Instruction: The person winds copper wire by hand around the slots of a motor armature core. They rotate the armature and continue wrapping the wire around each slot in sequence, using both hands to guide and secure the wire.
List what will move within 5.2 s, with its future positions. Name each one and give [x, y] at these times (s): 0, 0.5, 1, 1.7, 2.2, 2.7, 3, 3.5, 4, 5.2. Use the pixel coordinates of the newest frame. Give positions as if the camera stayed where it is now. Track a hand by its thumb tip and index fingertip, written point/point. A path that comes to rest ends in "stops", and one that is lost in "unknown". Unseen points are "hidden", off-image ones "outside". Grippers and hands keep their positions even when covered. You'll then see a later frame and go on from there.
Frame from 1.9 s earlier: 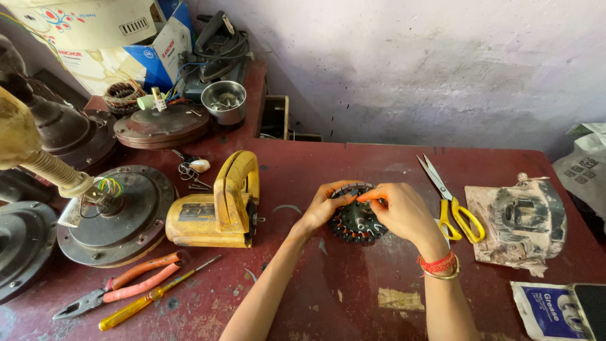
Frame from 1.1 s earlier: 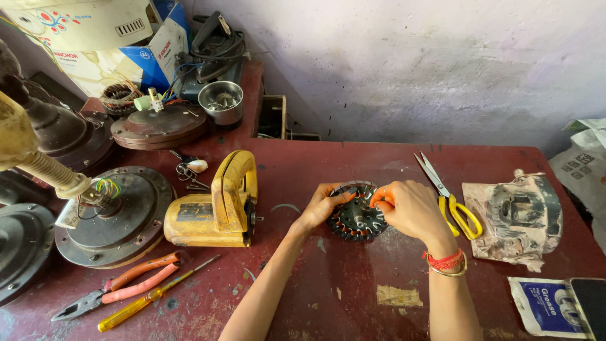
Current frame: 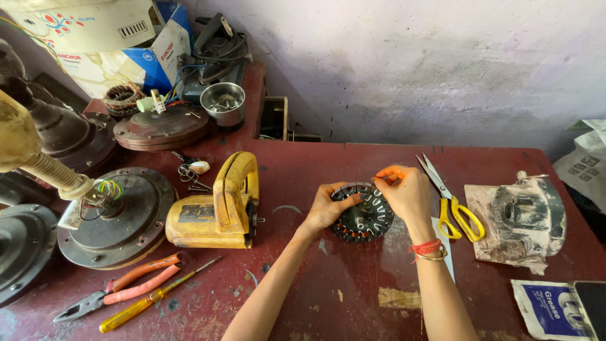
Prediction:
thin copper wire: [372, 179] [369, 182] [367, 180] [363, 177] [365, 180] [355, 184] [357, 186] [360, 187] [363, 205] [374, 186]
right hand: [377, 179]/[382, 176] [375, 182]/[370, 182] [374, 178]/[369, 177] [369, 172]/[363, 167] [372, 177]/[364, 167] [360, 183]/[348, 165] [363, 185]/[347, 162] [371, 189]/[354, 163] [366, 204]/[354, 183] [379, 187]/[382, 184]

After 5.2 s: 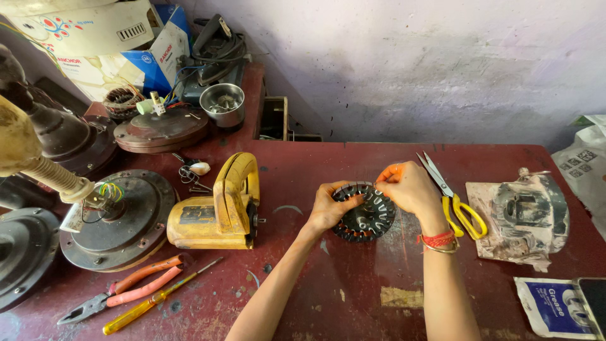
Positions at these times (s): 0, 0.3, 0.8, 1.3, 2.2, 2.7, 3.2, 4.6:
thin copper wire: [374, 185] [382, 184] [406, 181] [392, 158] [378, 181] [366, 178] [362, 175] [359, 175]
left hand: [362, 199]/[361, 190] [362, 198]/[361, 191] [362, 197]/[362, 189] [360, 197]/[360, 191] [361, 197]/[362, 190] [361, 200]/[360, 176] [360, 201]/[341, 160] [354, 202]/[357, 177]
right hand: [379, 186]/[382, 183] [387, 185]/[389, 186] [470, 168]/[447, 160] [441, 150]/[441, 129] [384, 180]/[389, 174] [370, 177]/[378, 174] [366, 173]/[372, 172] [361, 176]/[365, 173]

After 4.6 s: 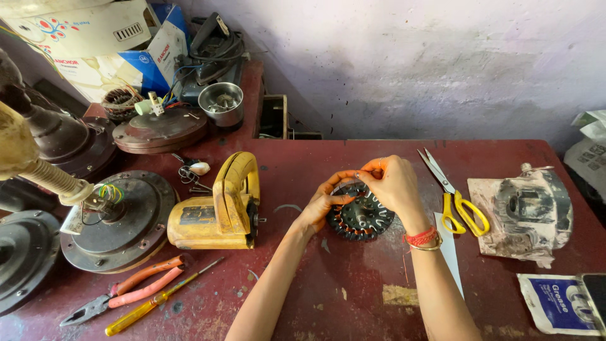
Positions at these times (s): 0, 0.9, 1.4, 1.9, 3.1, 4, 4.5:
thin copper wire: [357, 173] [355, 194] [361, 204] [369, 186] [364, 172] [352, 182] [358, 201]
left hand: [353, 200]/[356, 175] [351, 197]/[352, 188] [351, 198]/[360, 187] [350, 198]/[358, 184] [351, 198]/[360, 188] [349, 198]/[356, 193] [349, 198]/[353, 184]
right hand: [359, 174]/[364, 171] [359, 193]/[364, 188] [365, 204]/[368, 197] [373, 187]/[380, 181] [370, 171]/[374, 168] [359, 181]/[346, 164] [363, 200]/[348, 179]

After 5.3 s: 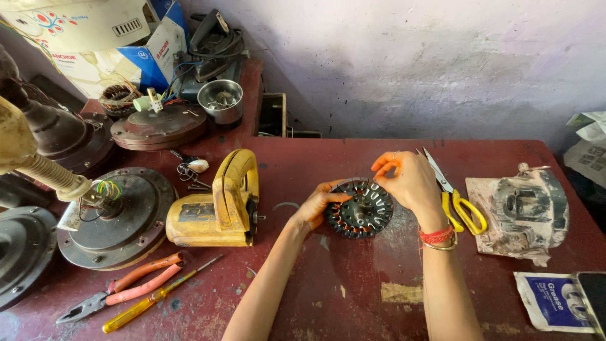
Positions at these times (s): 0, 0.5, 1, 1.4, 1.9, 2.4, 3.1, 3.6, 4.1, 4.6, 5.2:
thin copper wire: [373, 179] [368, 176] [369, 176] [373, 175] [359, 177] [357, 186] [370, 198] [388, 208] [432, 189] [413, 201] [370, 188]
right hand: [378, 178]/[377, 168] [373, 175]/[370, 165] [367, 178]/[371, 179] [378, 175]/[384, 174] [364, 169]/[356, 158] [362, 181]/[357, 167] [376, 197]/[376, 193] [394, 209]/[402, 206] [446, 191]/[445, 184] [431, 194]/[442, 192] [376, 189]/[375, 186]

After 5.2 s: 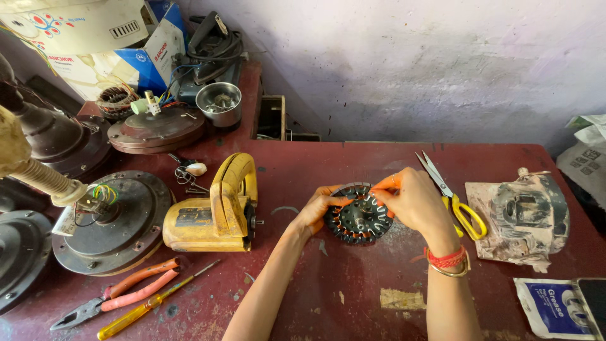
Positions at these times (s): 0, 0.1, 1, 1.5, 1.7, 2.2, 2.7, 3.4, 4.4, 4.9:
thin copper wire: [369, 192] [363, 195] [369, 191] [365, 207] [369, 206] [374, 197] [374, 180] [364, 178] [356, 180] [356, 187]
right hand: [375, 194]/[375, 190] [369, 194]/[374, 190] [372, 188]/[378, 184] [371, 205]/[372, 201] [376, 206]/[374, 201] [378, 197]/[379, 194] [376, 177]/[377, 174] [368, 178]/[373, 175] [359, 178]/[361, 176] [360, 187]/[360, 182]

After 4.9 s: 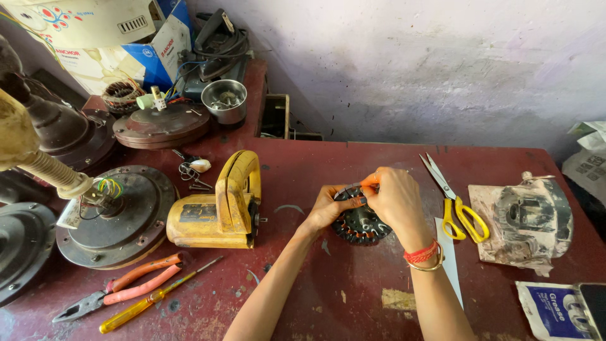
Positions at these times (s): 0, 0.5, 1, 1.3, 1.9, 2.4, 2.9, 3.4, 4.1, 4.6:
thin copper wire: [361, 188] [363, 202] [379, 200] [378, 188] [369, 177] [365, 177] [378, 178] [373, 182] [360, 195] [381, 218]
right hand: [365, 187]/[365, 182] [368, 203]/[368, 200] [382, 200]/[389, 196] [381, 189]/[387, 186] [372, 177]/[373, 173] [368, 177]/[367, 173] [381, 176]/[391, 176] [378, 179]/[375, 174] [366, 193]/[365, 189] [383, 219]/[390, 208]

